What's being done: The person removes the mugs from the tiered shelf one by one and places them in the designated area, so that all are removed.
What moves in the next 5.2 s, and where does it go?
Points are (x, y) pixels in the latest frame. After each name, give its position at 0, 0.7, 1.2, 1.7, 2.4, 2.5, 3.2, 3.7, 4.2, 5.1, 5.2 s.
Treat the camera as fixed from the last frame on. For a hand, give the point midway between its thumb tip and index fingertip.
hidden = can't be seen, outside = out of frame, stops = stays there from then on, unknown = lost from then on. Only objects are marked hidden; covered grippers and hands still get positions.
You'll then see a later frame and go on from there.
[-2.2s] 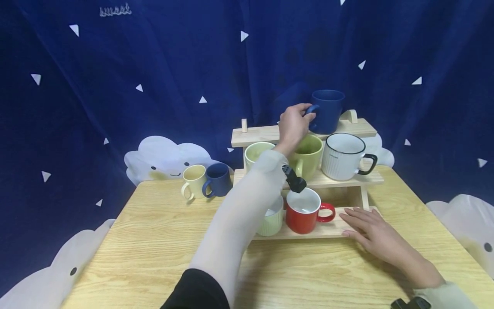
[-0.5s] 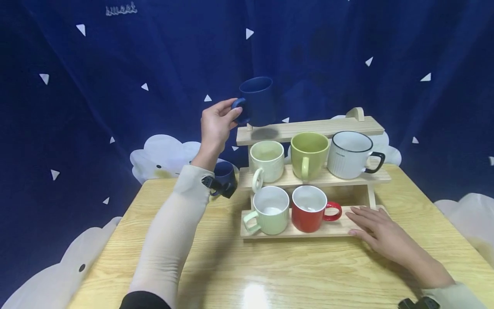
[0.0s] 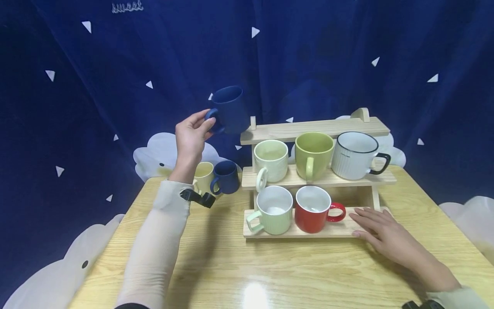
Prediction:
dark blue mug: (231, 109) (194, 126) (183, 140) (169, 152) (170, 170) (171, 172) (178, 179) stops
left hand: (215, 115) (182, 132) (169, 147) (158, 160) (160, 179) (161, 180) (168, 187) (170, 189) (172, 188) (168, 184) (168, 183)

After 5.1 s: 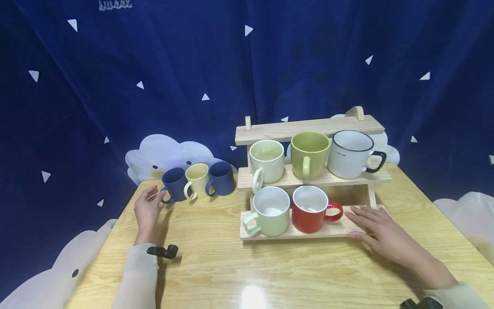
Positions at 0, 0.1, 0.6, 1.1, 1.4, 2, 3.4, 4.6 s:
left hand: (162, 187) (162, 185) (169, 175) (191, 174) (206, 174) (237, 178) (258, 178) (240, 172)

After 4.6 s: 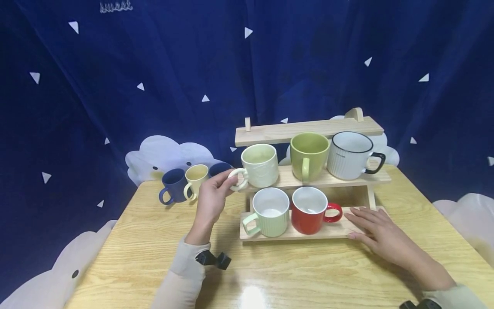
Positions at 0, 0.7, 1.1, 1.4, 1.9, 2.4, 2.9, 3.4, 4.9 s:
cream textured mug: (260, 165) (230, 163) (222, 169) (217, 171) (209, 175) (175, 173) (147, 175) (132, 178) (153, 185)
left hand: (239, 174) (207, 175) (200, 178) (195, 180) (184, 182) (152, 185) (125, 187) (116, 190) (140, 197)

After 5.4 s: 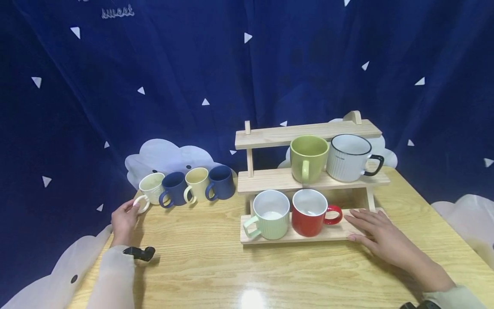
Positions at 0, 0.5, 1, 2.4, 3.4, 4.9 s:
left hand: (138, 202) (137, 193) (153, 180) (249, 173) (302, 173) (295, 165)

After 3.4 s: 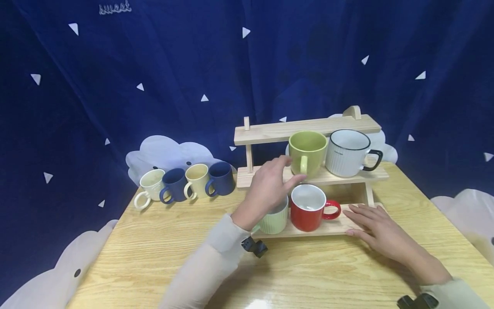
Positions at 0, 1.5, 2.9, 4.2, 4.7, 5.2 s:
olive green mug: (307, 154) (307, 154) (234, 148) (217, 181) (225, 189) (224, 192)
left hand: (300, 168) (294, 160) (219, 159) (204, 190) (212, 196) (211, 199)

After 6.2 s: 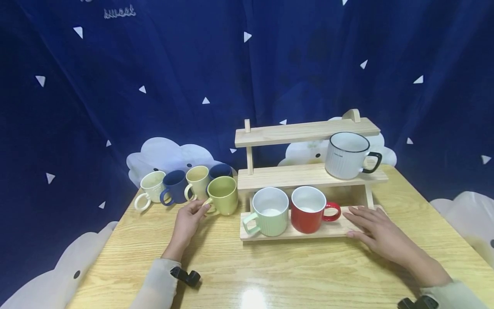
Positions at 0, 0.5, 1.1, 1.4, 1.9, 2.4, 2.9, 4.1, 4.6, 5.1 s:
left hand: (211, 203) (205, 198) (215, 188) (231, 183) (264, 172) (299, 167) (336, 166) (385, 159) (382, 163) (367, 163)

